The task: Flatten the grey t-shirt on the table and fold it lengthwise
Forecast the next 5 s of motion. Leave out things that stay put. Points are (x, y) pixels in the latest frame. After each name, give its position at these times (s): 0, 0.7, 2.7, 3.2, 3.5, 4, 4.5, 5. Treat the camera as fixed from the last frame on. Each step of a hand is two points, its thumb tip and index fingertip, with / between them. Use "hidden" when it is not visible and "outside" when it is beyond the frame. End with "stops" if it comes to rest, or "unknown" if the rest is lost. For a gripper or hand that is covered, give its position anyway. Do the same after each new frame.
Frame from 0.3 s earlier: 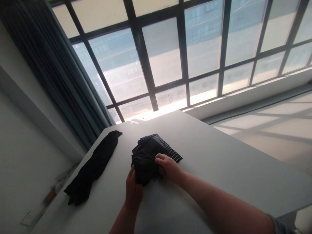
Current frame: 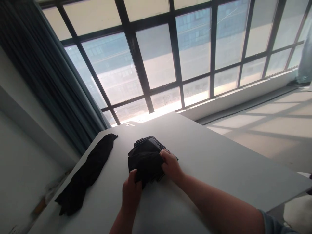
black garment: (147, 165) (144, 166) (118, 213) (92, 109) (92, 125) (91, 168) stops
blue-grey shirt with white trim: (146, 143) (146, 143) (146, 143) (146, 143) (146, 143) (146, 143) (144, 153) (138, 158)
left hand: (138, 177)/(139, 173) (130, 176)/(128, 176) (108, 212)/(112, 198) (63, 96)/(58, 103) unknown
right hand: (162, 161)/(162, 161) (154, 165)/(152, 165) outside unknown

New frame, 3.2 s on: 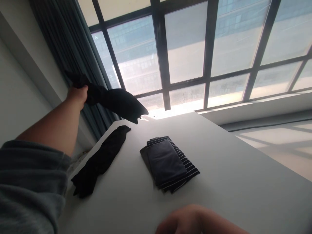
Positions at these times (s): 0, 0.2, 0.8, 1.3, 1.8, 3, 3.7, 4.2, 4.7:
black garment: (111, 99) (109, 117) (103, 160) stops
blue-grey shirt with white trim: (166, 162) (166, 162) (166, 162) (159, 157) (152, 161) (151, 173) (154, 174) (152, 173) (155, 175)

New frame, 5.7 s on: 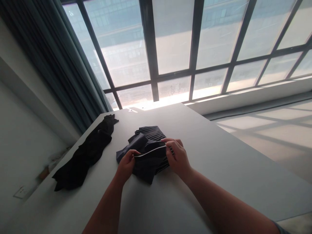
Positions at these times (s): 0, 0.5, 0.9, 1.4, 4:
blue-grey shirt with white trim: (142, 157) (141, 161) (139, 160) (136, 156) hidden
left hand: (138, 157)/(140, 154) (129, 152)/(126, 161) (150, 170)/(149, 154) (153, 171)/(155, 164) unknown
right hand: (168, 148)/(166, 149) (162, 154)/(161, 157) (157, 156)/(156, 158) (152, 164)/(152, 156) (149, 187)/(141, 184)

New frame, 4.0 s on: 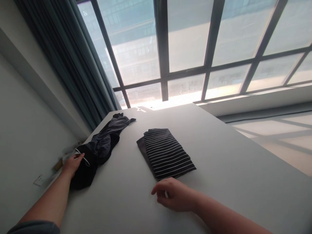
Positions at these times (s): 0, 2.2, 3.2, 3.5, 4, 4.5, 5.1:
black and white striped shirt: (167, 154) (191, 181) (192, 187) (191, 186) (191, 188) stops
right hand: (160, 200)/(152, 195) (206, 134)/(200, 139) (169, 173)/(165, 165) (174, 167)/(173, 163) (178, 166)/(178, 162) (172, 164)/(176, 158) (171, 166)/(175, 157)

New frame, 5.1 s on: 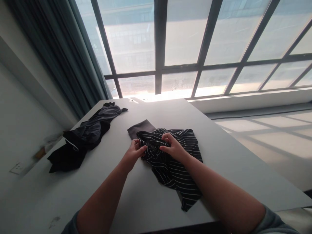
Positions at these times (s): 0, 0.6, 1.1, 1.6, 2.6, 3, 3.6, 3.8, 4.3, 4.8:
black and white striped shirt: (173, 161) (173, 161) (173, 161) (171, 160) (141, 139) (99, 96) (94, 123) (94, 122) (89, 126) (86, 125)
left hand: (146, 144)/(142, 142) (134, 142)/(131, 140) (148, 153)/(146, 143) unknown
right hand: (159, 147)/(162, 141) (162, 141)/(165, 141) (160, 150)/(154, 147) (161, 146)/(159, 137) (175, 155)/(164, 160) (165, 156)/(162, 157) (164, 149)/(160, 147) (166, 145)/(161, 137) (162, 150)/(158, 145) (162, 150)/(158, 144)

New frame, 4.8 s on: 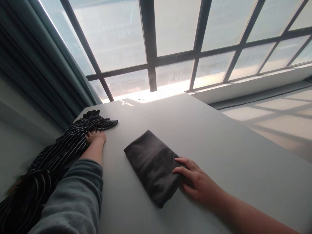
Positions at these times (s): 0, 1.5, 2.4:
black and white striped shirt: (63, 151) (39, 181) (39, 181)
grey t-shirt: (154, 166) (147, 189) (154, 190)
left hand: (103, 131)/(99, 131) (134, 201)/(128, 184) (152, 206)/(156, 199)
right hand: (182, 184)/(173, 174) (182, 196)/(177, 196) (193, 176)/(187, 167)

